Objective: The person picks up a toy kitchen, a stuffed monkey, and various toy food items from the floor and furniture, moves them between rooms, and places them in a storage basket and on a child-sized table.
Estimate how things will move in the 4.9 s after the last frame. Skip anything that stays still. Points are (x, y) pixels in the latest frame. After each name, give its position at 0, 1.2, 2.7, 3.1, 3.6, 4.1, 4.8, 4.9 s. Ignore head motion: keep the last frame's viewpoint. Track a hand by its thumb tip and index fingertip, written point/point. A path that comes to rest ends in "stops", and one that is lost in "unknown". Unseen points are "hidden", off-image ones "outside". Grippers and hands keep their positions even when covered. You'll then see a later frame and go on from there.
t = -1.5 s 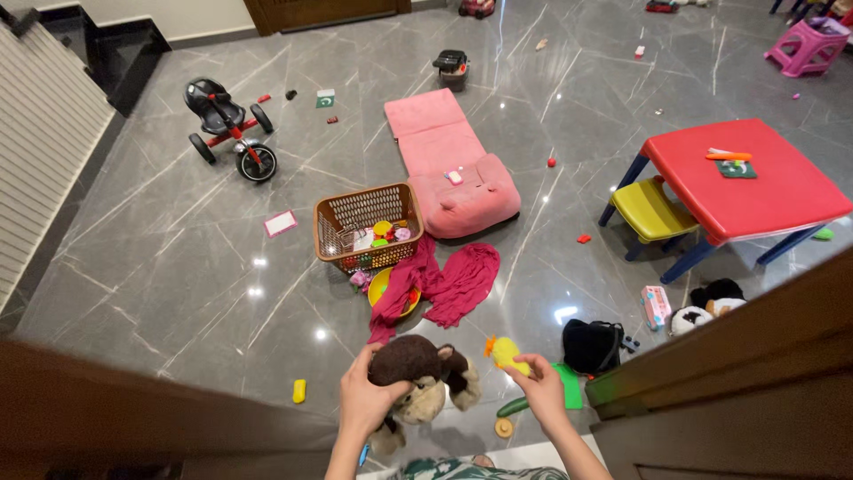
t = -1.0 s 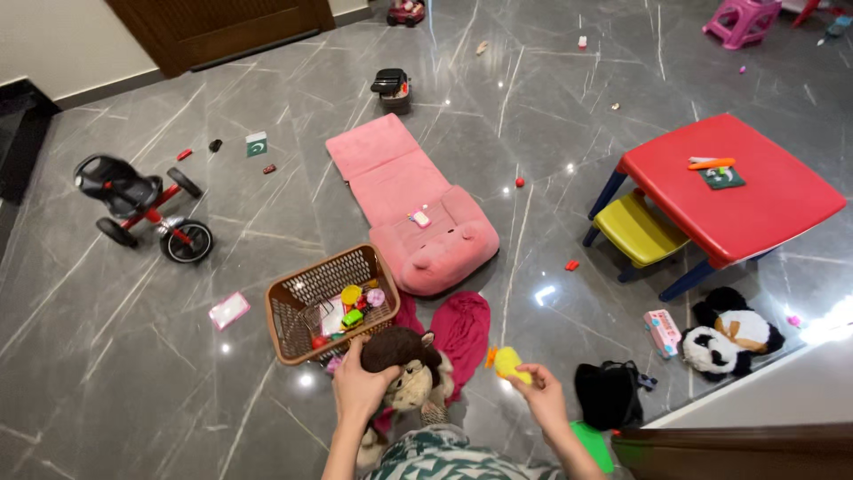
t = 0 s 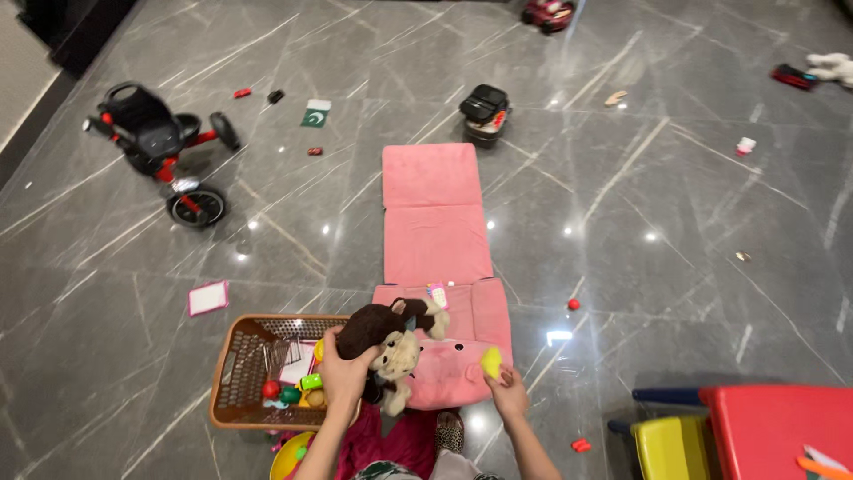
brown stuffed monkey: (388, 347) (422, 307) hidden hidden hidden hidden hidden hidden
small yellow rubber duck with orange beak: (492, 361) (413, 214) hidden hidden hidden hidden hidden hidden
left hand: (379, 346)/(347, 331) (391, 358)/(389, 362) outside unknown
right hand: (483, 369)/(500, 360) (464, 356)/(466, 354) outside unknown

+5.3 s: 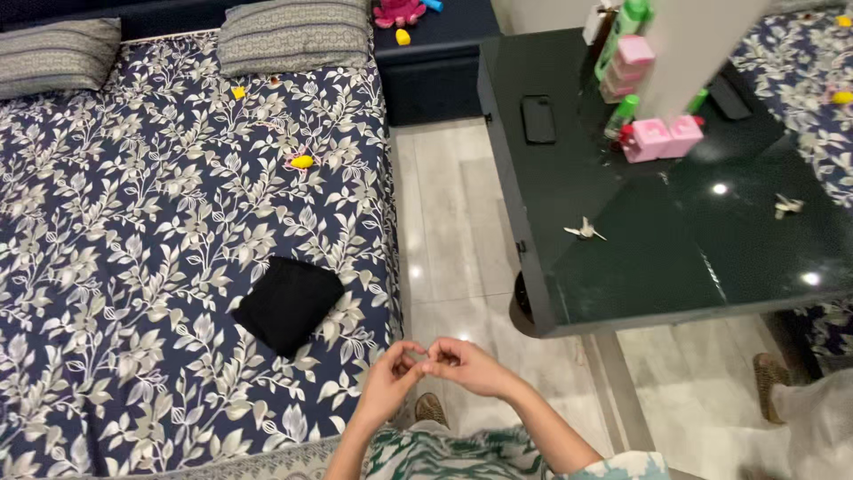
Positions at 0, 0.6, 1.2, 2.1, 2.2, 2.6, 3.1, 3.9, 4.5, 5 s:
yellow toy duck: hidden hidden hidden (520, 192) (520, 192) hidden hidden (492, 218) (421, 189) (417, 136)
left hand: (426, 366)/(422, 353) (406, 178)/(403, 171) (401, 137)/(398, 140) (402, 169)/(406, 163) (406, 173)/(410, 168) (416, 188)/(415, 185) (418, 203)/(415, 201) (418, 179)/(418, 173) (411, 179)/(413, 172) (414, 142)/(414, 128)
right hand: (426, 368)/(435, 369) (408, 172)/(412, 182) (407, 134)/(410, 141) (499, 210)/(505, 213) (514, 209)/(521, 211) unknown

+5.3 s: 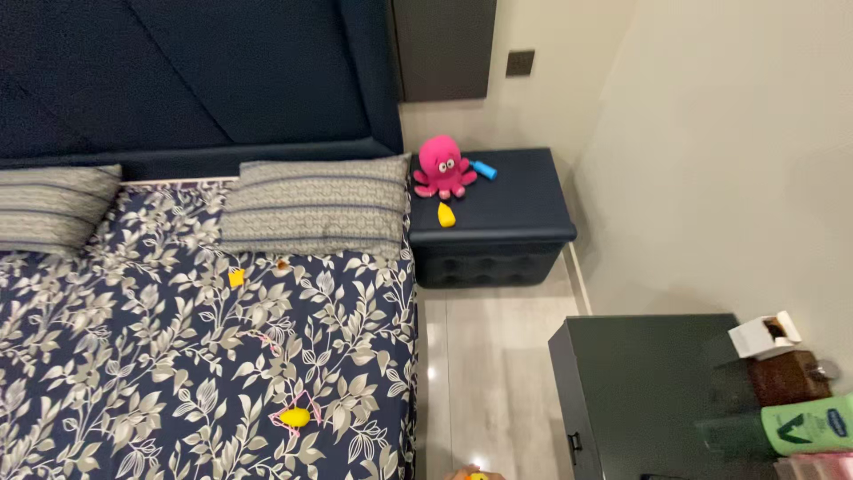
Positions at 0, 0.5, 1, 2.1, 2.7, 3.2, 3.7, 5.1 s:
yellow toy duck: (477, 476) outside (537, 413) (440, 191) (438, 163) (402, 201) (356, 253) outside
small white toy animal: hidden (472, 436) (464, 398) (439, 299) (435, 316) (431, 329) (396, 344) outside
yellow toy mustard bottle: (445, 215) (445, 215) (445, 215) (445, 215) (445, 215) (442, 217) (410, 240) outside
left hand: (473, 474)/(471, 439) (510, 473)/(488, 453) (494, 404)/(477, 389) (444, 206)/(446, 220) (446, 183)/(441, 192) (416, 220)/(409, 229) (366, 266)/(360, 275) outside
right hand: (460, 469)/(456, 454) (530, 462)/(522, 458) (531, 406)/(530, 391) (441, 213)/(444, 201) (451, 194)/(458, 197) (430, 216)/(448, 210) (398, 239)/(403, 234) outside

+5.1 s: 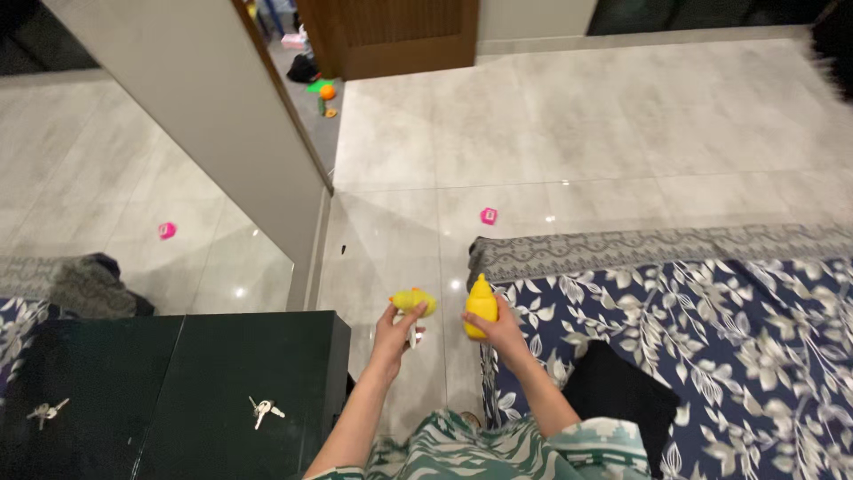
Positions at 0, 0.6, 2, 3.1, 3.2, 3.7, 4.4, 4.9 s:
yellow toy duck: (413, 301) (378, 155) outside outside outside outside outside outside
small white toy animal: (416, 335) (380, 178) (321, 3) outside outside outside outside outside
yellow toy mustard bottle: (481, 308) (446, 167) outside outside outside outside outside outside
left hand: (422, 307)/(414, 298) (385, 159)/(380, 165) (319, 2)/(315, 16) outside outside outside outside outside
right hand: (464, 312)/(478, 297) (433, 164)/(445, 162) outside outside outside outside outside outside

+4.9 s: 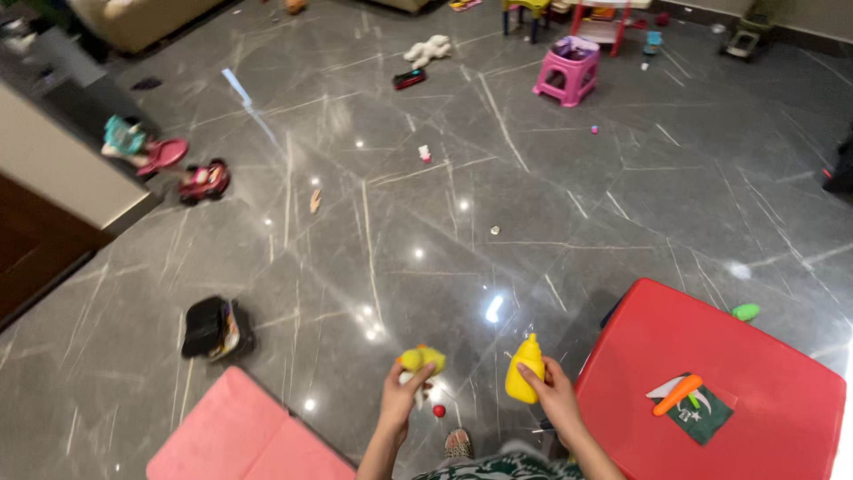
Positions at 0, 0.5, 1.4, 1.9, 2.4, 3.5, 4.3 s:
yellow toy duck: (422, 360) (562, 229) (698, 290) (662, 327) (683, 335) stops
small white toy animal: (416, 387) (542, 226) (704, 274) (673, 317) (695, 313) (702, 303) hidden
yellow toy mustard bottle: (525, 371) (601, 293) (666, 342) (655, 349) stops
left hand: (432, 368)/(425, 356) (561, 246)/(555, 232) (683, 296)/(694, 291) (647, 324)/(662, 329) (681, 328)/(689, 324) (662, 319)/(672, 325) (553, 465)/outside
right hand: (525, 365)/(530, 357) (597, 292)/(618, 291) (663, 333)/(676, 358) (647, 340)/(659, 358) (635, 332)/(649, 372) (652, 345)/(659, 360) (549, 457)/(552, 474)

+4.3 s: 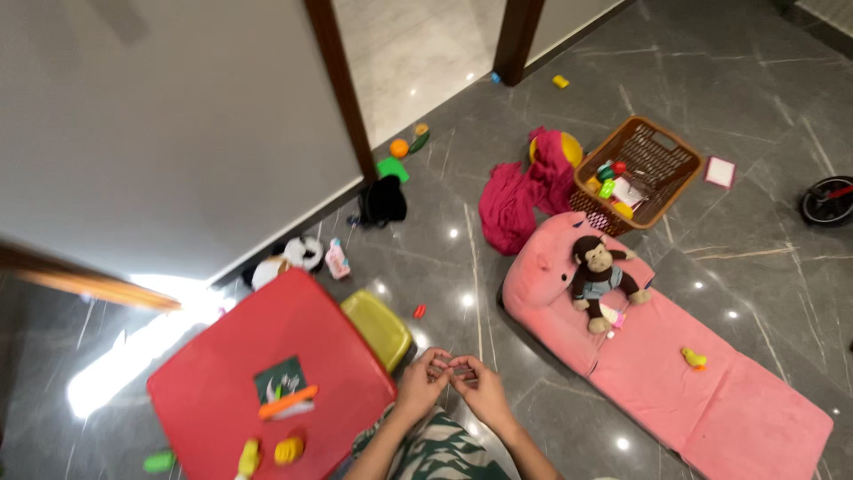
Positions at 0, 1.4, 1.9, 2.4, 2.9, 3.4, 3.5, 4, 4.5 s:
left hand: (449, 373)/(446, 358) (490, 5)/(487, 3) outside outside outside outside outside outside outside
right hand: (451, 380)/(452, 366) (495, 8)/(494, 4) outside outside outside outside outside outside outside

